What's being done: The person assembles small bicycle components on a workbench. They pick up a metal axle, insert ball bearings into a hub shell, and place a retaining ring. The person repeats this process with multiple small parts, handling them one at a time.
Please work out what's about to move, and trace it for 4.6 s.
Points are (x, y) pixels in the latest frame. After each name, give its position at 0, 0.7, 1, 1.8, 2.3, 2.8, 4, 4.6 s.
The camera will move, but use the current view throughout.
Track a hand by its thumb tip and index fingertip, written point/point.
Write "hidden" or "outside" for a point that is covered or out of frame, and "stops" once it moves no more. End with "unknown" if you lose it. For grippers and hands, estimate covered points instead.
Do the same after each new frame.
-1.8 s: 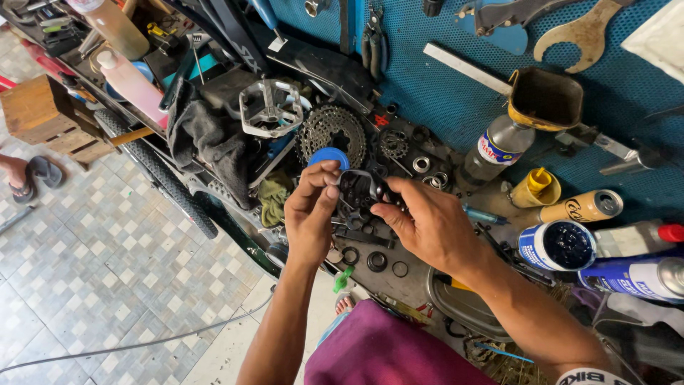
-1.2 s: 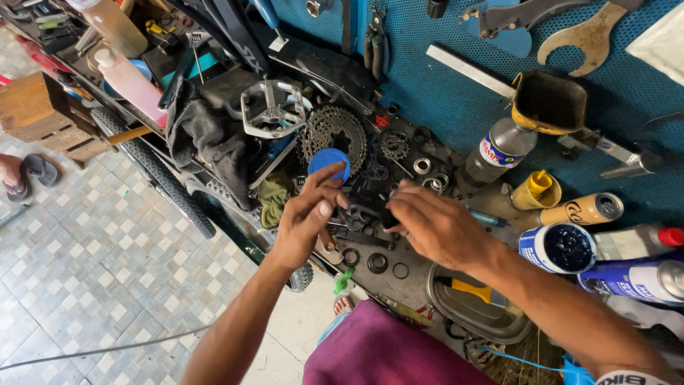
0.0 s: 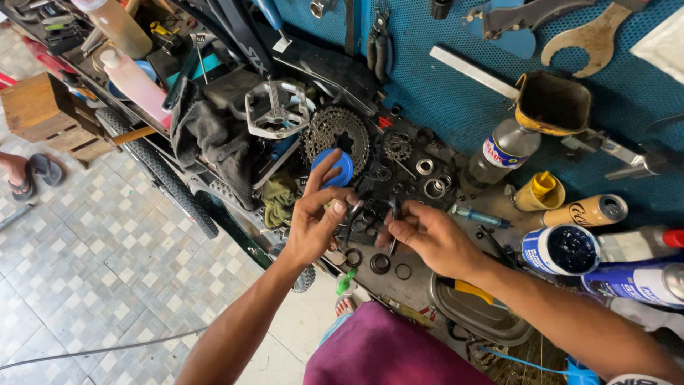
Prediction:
black U-shaped suspension link with red bearings: (372, 214) (380, 197) (371, 190) (390, 185) (386, 180) (380, 181) (390, 183) (373, 215)
left hand: (344, 206)/(355, 201) (347, 202)/(353, 182) (358, 204)/(360, 193) (352, 207)/(356, 188) (356, 201)/(351, 176) (347, 196)/(342, 186) (341, 212)/(353, 200) (371, 196)/(376, 189)
right hand: (398, 226)/(390, 222) (393, 217)/(404, 207) (372, 219)/(387, 200) (426, 187)/(409, 198) (417, 192)/(402, 198) (393, 212)/(393, 198) (417, 190)/(406, 194) (378, 227)/(378, 213)

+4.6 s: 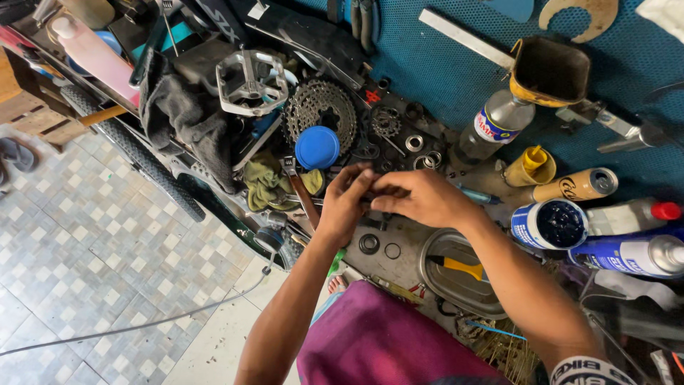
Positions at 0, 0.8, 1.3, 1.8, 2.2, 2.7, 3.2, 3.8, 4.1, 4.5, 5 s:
black U-shaped suspension link with red bearings: (369, 192) (368, 182) (374, 199) (366, 208) (364, 209) (371, 215) (366, 194) (364, 207) (366, 207) (366, 206) (370, 212)
small red bearing seal: hidden (404, 208) (398, 179) (395, 180) (391, 181) hidden hidden hidden hidden hidden hidden
small red bearing seal: hidden hidden hidden hidden hidden hidden (404, 208) (405, 206) (406, 205) (389, 192) hidden
left hand: (366, 172)/(371, 164) (340, 172)/(348, 181) (364, 210)/(349, 198) (375, 238)/(350, 210) (364, 239)/(345, 205) (392, 254)/(354, 214) (368, 213)/(342, 194) (364, 231)/(348, 194) (367, 230)/(350, 193) (374, 231)/(353, 192) (387, 247)/(361, 198)
right hand: (375, 206)/(374, 190) (408, 207)/(412, 202) (404, 186)/(408, 176) (390, 188)/(388, 180) (400, 192)/(391, 175) (398, 188)/(393, 179) (403, 165)/(397, 159) (408, 213)/(404, 203) (410, 209)/(412, 204) (393, 203)/(402, 196) (379, 198)/(382, 179)

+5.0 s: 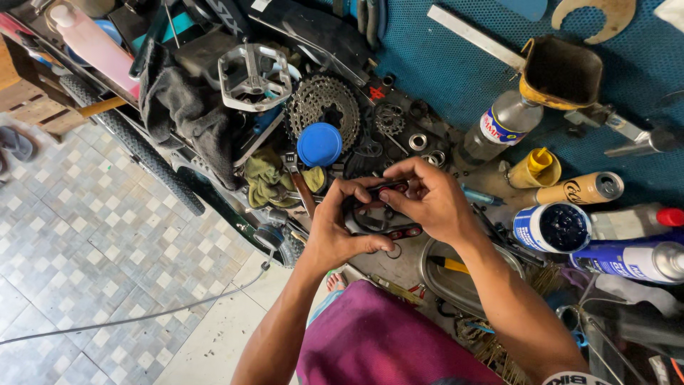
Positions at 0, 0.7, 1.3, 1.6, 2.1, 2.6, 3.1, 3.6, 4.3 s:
black U-shaped suspension link with red bearings: (374, 212) (379, 211) (388, 206) (387, 201) (392, 207) (380, 187) (358, 182) (356, 184) (359, 194)
small red bearing seal: hidden hidden hidden hidden hidden (410, 206) (410, 206) (415, 203) (392, 201)
left hand: (392, 248)/(365, 197) (392, 240)/(360, 197) (404, 235)/(365, 203) (399, 236)/(360, 204) (413, 247)/(366, 212) (368, 209)/(343, 195) (326, 175)/(352, 175) (345, 192)/(350, 157) (363, 219)/(354, 162)
right hand: (384, 197)/(387, 178) (393, 194)/(392, 178) (395, 189)/(395, 178) (396, 188)/(395, 173) (396, 180)/(400, 179) (409, 202)/(406, 162) (413, 208)/(408, 197) (414, 205)/(415, 197) (397, 206)/(403, 198)

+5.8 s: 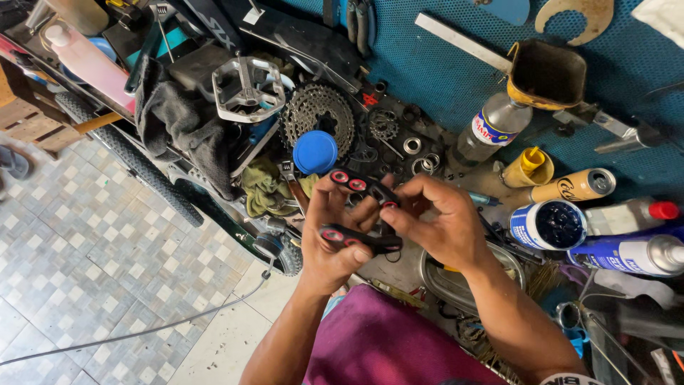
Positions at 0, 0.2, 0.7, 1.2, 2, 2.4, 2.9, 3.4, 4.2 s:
black U-shaped suspension link with red bearings: (360, 214) (385, 207) (380, 213) (372, 190) (386, 185) (388, 192) (389, 196) (383, 194) (362, 189)
small red bearing seal: hidden hidden hidden (399, 196) (391, 173) (390, 174) (389, 177) (388, 179) (371, 174)
left hand: (365, 254)/(345, 176) (375, 265)/(348, 158) (354, 188)/(388, 198) (354, 182)/(376, 183) (384, 198)/(379, 168) (396, 211)/(379, 172) (396, 213)/(380, 173) (384, 211)/(374, 169) (351, 188)/(359, 177)
right hand: (386, 215)/(394, 204) (393, 196)/(403, 178) (405, 164)/(403, 148) (409, 192)/(409, 189) (395, 176)/(400, 167) (395, 180)/(396, 170) (394, 185)/(396, 176) (394, 185)/(391, 173) (404, 193)/(402, 188)

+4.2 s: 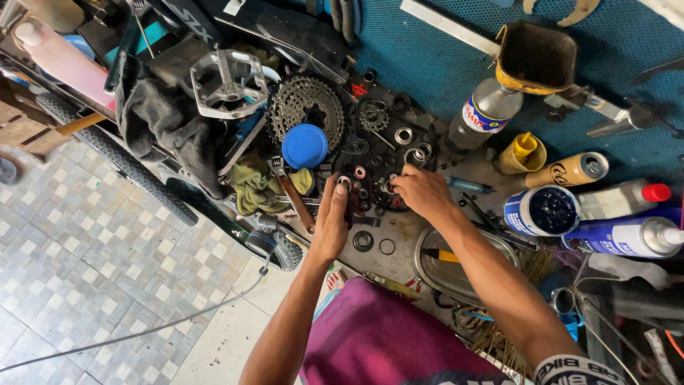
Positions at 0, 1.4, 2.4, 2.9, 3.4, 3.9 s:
black U-shaped suspension link with red bearings: (352, 187) (327, 194) (333, 187) (341, 184) (341, 187) (342, 179)
small red bearing seal: (360, 171) (335, 175) (340, 171) (346, 170) (349, 171) (343, 157)
small red bearing seal: hidden (392, 191) (376, 180) (352, 187) hidden hidden
silver metal ring: (393, 179) (377, 167) (364, 161) stops
left hand: (340, 187)/(348, 174) (310, 187)/(328, 179) (319, 185)/(332, 174) (338, 194)/(332, 167) (332, 200)/(336, 167) (327, 178)/(332, 155)
right hand: (396, 188)/(393, 183) (384, 165)/(385, 163) (377, 184)/(383, 180) (352, 190)/(365, 185) (354, 188)/(368, 188) (374, 173)/(369, 170)

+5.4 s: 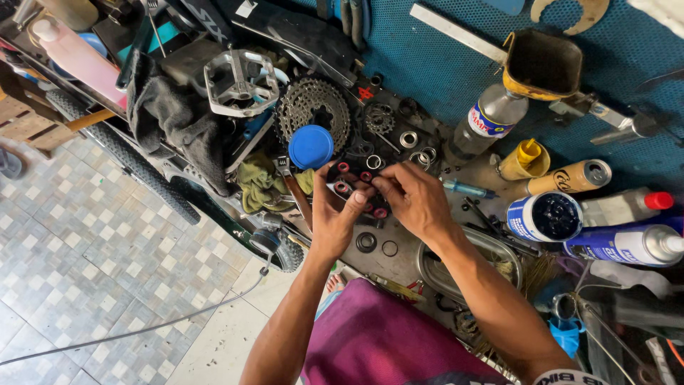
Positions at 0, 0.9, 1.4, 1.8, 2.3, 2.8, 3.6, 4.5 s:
black U-shaped suspension link with red bearings: (356, 190) (341, 191) (351, 201) (354, 206) (356, 212) (361, 217) (349, 208) (352, 206)
small red bearing seal: (343, 167) (324, 173) hidden hidden hidden hidden hidden hidden
left hand: (362, 192)/(343, 164) (333, 193)/(327, 171) (377, 235)/(332, 181) (391, 244)/(335, 188) (399, 255)/(335, 193) (404, 262)/(339, 197) (371, 255)/(323, 187) (374, 247)/(325, 186)
right hand: (379, 181)/(383, 176) (418, 158)/(421, 174) (390, 182)/(388, 179) (389, 180)/(391, 180) (388, 184)/(386, 175) (395, 183)/(395, 179) (380, 195)/(417, 173) (381, 199)/(409, 200)

